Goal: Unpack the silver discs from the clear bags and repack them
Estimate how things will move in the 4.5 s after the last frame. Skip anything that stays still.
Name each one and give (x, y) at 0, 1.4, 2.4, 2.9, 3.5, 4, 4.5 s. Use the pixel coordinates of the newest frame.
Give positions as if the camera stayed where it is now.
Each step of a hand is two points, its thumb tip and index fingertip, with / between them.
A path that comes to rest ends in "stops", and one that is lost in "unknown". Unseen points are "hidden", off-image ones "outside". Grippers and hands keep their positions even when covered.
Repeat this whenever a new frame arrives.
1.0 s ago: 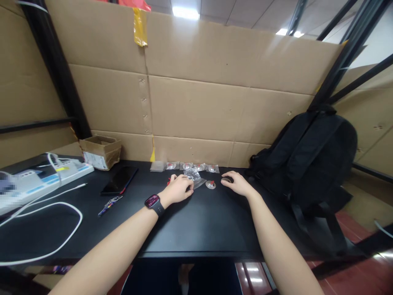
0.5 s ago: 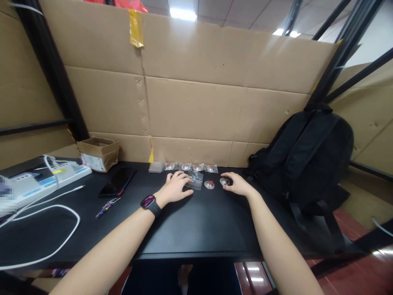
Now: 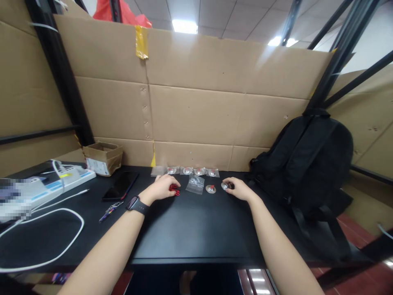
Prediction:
silver disc: (227, 186) (223, 177) (225, 186) stops
silver disc: (211, 189) (211, 189) (192, 179) stops
left hand: (175, 191)/(179, 188) (185, 183)/(184, 185) (193, 180)/(193, 180) (193, 182)/(193, 180) (193, 183)/(190, 176) (192, 184)/(191, 176) (192, 182)/(192, 182)
right hand: (227, 190)/(222, 183) (221, 184)/(219, 173) (191, 187)/(194, 175) (192, 188)/(195, 177) (192, 191)/(193, 179) (191, 192)/(193, 181) (192, 189)/(195, 179)

